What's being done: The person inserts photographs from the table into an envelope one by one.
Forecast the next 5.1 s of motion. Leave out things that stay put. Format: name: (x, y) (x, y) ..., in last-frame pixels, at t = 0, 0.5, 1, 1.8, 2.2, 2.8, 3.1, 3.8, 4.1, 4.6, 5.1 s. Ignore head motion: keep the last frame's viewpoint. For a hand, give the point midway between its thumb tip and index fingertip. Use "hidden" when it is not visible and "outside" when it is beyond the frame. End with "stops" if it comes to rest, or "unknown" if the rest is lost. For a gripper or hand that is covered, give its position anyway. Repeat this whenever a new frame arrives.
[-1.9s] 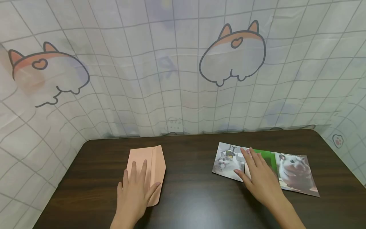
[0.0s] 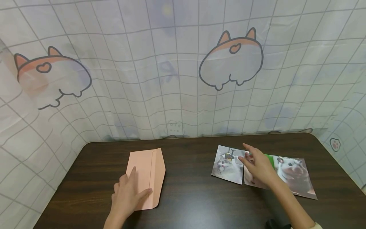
pink envelope: (145, 178) (145, 178) (145, 178) (145, 178) (146, 179) (148, 179) (148, 179) (150, 176) (152, 176) (154, 175) (156, 174)
left hand: (145, 175) (142, 176) (141, 178) (141, 181) (140, 179) (141, 178) (142, 178) (144, 175) (146, 175) (148, 175) (150, 173)

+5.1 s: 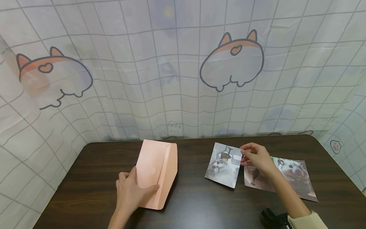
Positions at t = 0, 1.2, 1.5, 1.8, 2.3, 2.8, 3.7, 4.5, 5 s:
pink envelope: (156, 174) (164, 172) (166, 170) (167, 170) (170, 168) (174, 167) (178, 166) (182, 165) (183, 164)
gray and white cat photo: (224, 165) (220, 163) (218, 164) (217, 164) (214, 164) (211, 165) (209, 167) (206, 168) (204, 169)
left hand: (150, 174) (157, 170) (159, 170) (160, 169) (163, 168) (166, 168) (170, 168) (174, 166) (176, 166)
right hand: (237, 149) (234, 147) (233, 147) (232, 146) (228, 146) (224, 146) (221, 147) (218, 148) (216, 149)

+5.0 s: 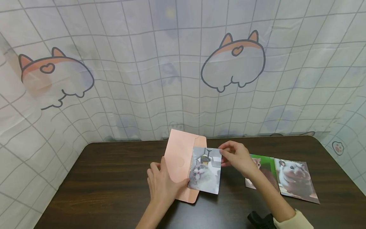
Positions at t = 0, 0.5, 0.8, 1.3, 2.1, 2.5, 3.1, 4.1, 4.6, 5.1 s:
pink envelope: (184, 165) (184, 164) (184, 163) (187, 164) (192, 165) (193, 164) (193, 163) (190, 162) stops
right hand: (217, 149) (218, 150) (218, 150) (217, 150) (219, 151) (221, 151) (220, 151) (216, 154) (213, 159) (210, 158)

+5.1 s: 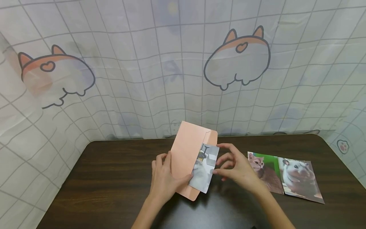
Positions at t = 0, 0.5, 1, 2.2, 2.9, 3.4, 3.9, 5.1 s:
pink envelope: (191, 159) (191, 159) (192, 159) (194, 159) (200, 159) (205, 153) (205, 153) (206, 159)
gray and white cat photo: (204, 167) (204, 167) (205, 168) (206, 170) (208, 169) (212, 164) (214, 163) (214, 166)
left hand: (181, 161) (181, 161) (183, 161) (184, 161) (185, 162) (184, 163) (186, 163) (188, 168)
right hand: (213, 157) (212, 157) (214, 155) (215, 158) (217, 156) (223, 152) stops

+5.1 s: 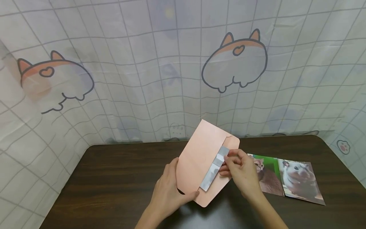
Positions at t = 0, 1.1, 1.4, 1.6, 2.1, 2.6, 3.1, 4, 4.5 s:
pink envelope: (206, 162) (206, 163) (206, 163) (207, 163) (209, 163) (210, 164) (213, 165) (209, 163) (207, 163)

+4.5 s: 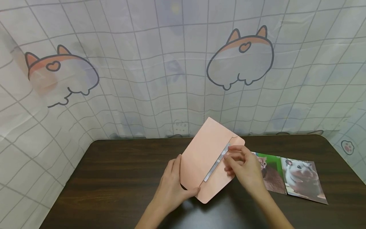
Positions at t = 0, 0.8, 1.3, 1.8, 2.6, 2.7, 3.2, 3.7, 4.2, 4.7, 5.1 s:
pink envelope: (210, 160) (209, 167) stops
gray and white cat photo: (217, 162) (215, 170) stops
right hand: (224, 151) (234, 147) (241, 146) (244, 145) (260, 143) (262, 144) (265, 147) (268, 149) (270, 150) (274, 152) (274, 154)

